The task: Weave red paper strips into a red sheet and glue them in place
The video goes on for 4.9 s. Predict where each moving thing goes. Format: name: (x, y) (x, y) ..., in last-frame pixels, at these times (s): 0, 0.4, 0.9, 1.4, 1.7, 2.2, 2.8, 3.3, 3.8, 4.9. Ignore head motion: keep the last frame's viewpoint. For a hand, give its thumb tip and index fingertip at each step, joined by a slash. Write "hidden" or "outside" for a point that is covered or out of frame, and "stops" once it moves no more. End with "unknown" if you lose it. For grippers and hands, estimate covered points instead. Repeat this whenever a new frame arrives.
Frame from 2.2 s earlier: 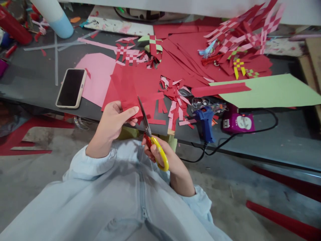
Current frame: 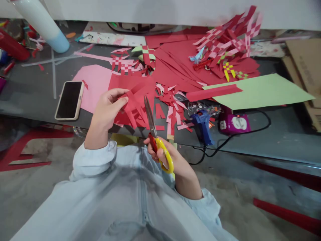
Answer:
scissors with yellow and red handles: (154, 133) (154, 134) (154, 133) (152, 134) (150, 135) (149, 135) (148, 134) (148, 135) (148, 135) (158, 132)
woven red paper strip piece: (132, 100) (136, 104) (146, 117) (143, 119) (141, 120) (140, 119) (140, 119) (139, 120) (140, 120) (135, 115)
left hand: (127, 100)/(130, 94) (134, 104)/(136, 98) (145, 121)/(145, 115) (142, 114)/(140, 120) (141, 114)/(138, 121) (140, 114)/(138, 120) (139, 114)/(137, 120) (138, 115)/(136, 121) (139, 116)/(137, 122) (128, 107)/(124, 108)
right hand: (156, 149)/(145, 145) (155, 151)/(145, 145) (154, 148)/(146, 144) (153, 150)/(144, 146) (151, 150)/(143, 148) (150, 147)/(141, 146) (149, 147)/(143, 148) (148, 145)/(145, 152) (146, 146)/(148, 155) (159, 138)/(150, 145)

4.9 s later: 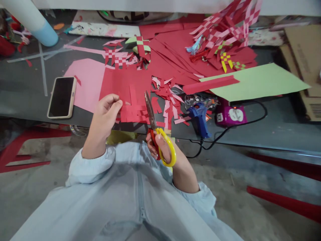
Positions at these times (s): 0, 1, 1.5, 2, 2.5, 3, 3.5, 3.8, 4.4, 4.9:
scissors with yellow and red handles: (154, 127) (148, 133) (149, 129) (149, 128) (148, 129) (148, 129) (147, 128) (147, 128) (147, 128) (149, 126)
woven red paper strip piece: (130, 110) (127, 111) (132, 114) stops
left hand: (122, 102)/(119, 104) (120, 96)/(118, 99) (129, 101)/(128, 104) (135, 106)/(132, 108) (138, 110)/(135, 114) (138, 111)/(133, 117) (139, 115)/(129, 122) (138, 115)/(127, 123) (137, 115)/(125, 123) (136, 112)/(128, 119)
right hand: (155, 133)/(147, 141) (150, 154)/(143, 149) (149, 143)/(141, 143) (149, 140)/(141, 144) (147, 140)/(140, 142) (147, 140)/(143, 147) (146, 138)/(140, 143) (146, 137)/(143, 145) (144, 137)/(144, 148) (149, 134)/(145, 144)

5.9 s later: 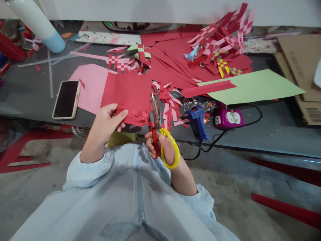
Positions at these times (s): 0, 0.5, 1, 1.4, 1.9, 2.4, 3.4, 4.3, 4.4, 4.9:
scissors with yellow and red handles: (158, 126) (159, 126) (159, 126) (160, 126) (159, 126) (148, 130) (147, 132) (146, 131) stops
woven red paper strip piece: (129, 113) (127, 110) (125, 104) (125, 102) (125, 110) (127, 104) (138, 114) (137, 116) stops
left hand: (129, 112)/(124, 116) (127, 111)/(123, 112) (124, 105)/(119, 104) (112, 108)/(121, 100) (117, 104)/(121, 101) (124, 103)/(118, 90) (137, 109)/(135, 113) stops
right hand: (159, 133)/(147, 138) (155, 133)/(149, 137) (155, 133)/(149, 138) (157, 131)/(149, 137) (155, 132)/(149, 138) (148, 140)/(139, 144) (146, 143)/(140, 144) (145, 140)/(138, 145) stops

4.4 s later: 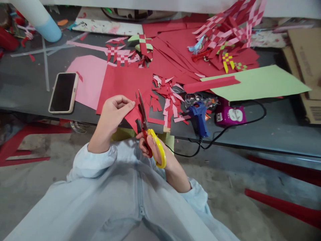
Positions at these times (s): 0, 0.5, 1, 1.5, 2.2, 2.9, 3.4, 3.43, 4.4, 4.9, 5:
scissors with yellow and red handles: (145, 127) (144, 125) (144, 125) (144, 125) (144, 126) (145, 126) (146, 126) (146, 126) (146, 126) (155, 122) (157, 122)
right hand: (144, 136)/(137, 141) (143, 135)/(137, 140) (143, 136)/(137, 139) (143, 135)/(136, 138) (142, 136)/(136, 139) (143, 135)/(136, 141) (143, 135)/(136, 141) (143, 135)/(136, 141) (142, 134)/(139, 141) (156, 129)/(145, 134) (158, 129)/(147, 134)

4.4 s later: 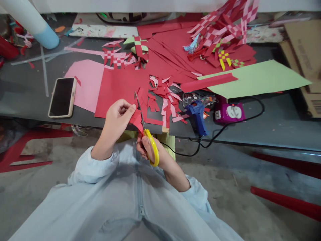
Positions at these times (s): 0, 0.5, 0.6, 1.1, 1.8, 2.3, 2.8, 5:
scissors with yellow and red handles: (144, 127) (153, 123) (155, 123) (152, 126) (144, 127) (145, 126) (146, 125) (143, 127)
woven red paper strip piece: (137, 115) (134, 112) (133, 111) (131, 109) (134, 111) stops
left hand: (136, 107)/(131, 114) (132, 103)/(127, 107) (131, 102)/(126, 105) (126, 99)/(121, 102) (130, 101)/(129, 108) (132, 101)/(129, 108) (131, 101)/(128, 108) (133, 100)/(133, 109)
right hand: (140, 136)/(138, 143) (153, 130)/(144, 135) (155, 130)/(145, 135) (151, 134)/(144, 137) (142, 138)/(136, 140) (143, 138)/(136, 139) (144, 136)/(137, 138) (139, 139)/(134, 139)

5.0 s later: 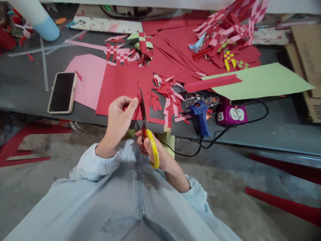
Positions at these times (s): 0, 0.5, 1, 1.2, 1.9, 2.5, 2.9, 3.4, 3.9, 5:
woven red paper strip piece: (138, 108) (138, 108) (138, 108) (136, 108) (136, 106) (131, 103) (131, 105) (133, 107) (133, 107) (136, 110)
left hand: (137, 98)/(136, 107) (138, 98)/(136, 107) (137, 98)/(134, 107) (133, 95)/(131, 104) (142, 104)/(134, 100) (131, 99)/(127, 97) (136, 99)/(129, 99) (139, 101)/(131, 104) (137, 103)/(129, 104) (143, 108)/(133, 111)

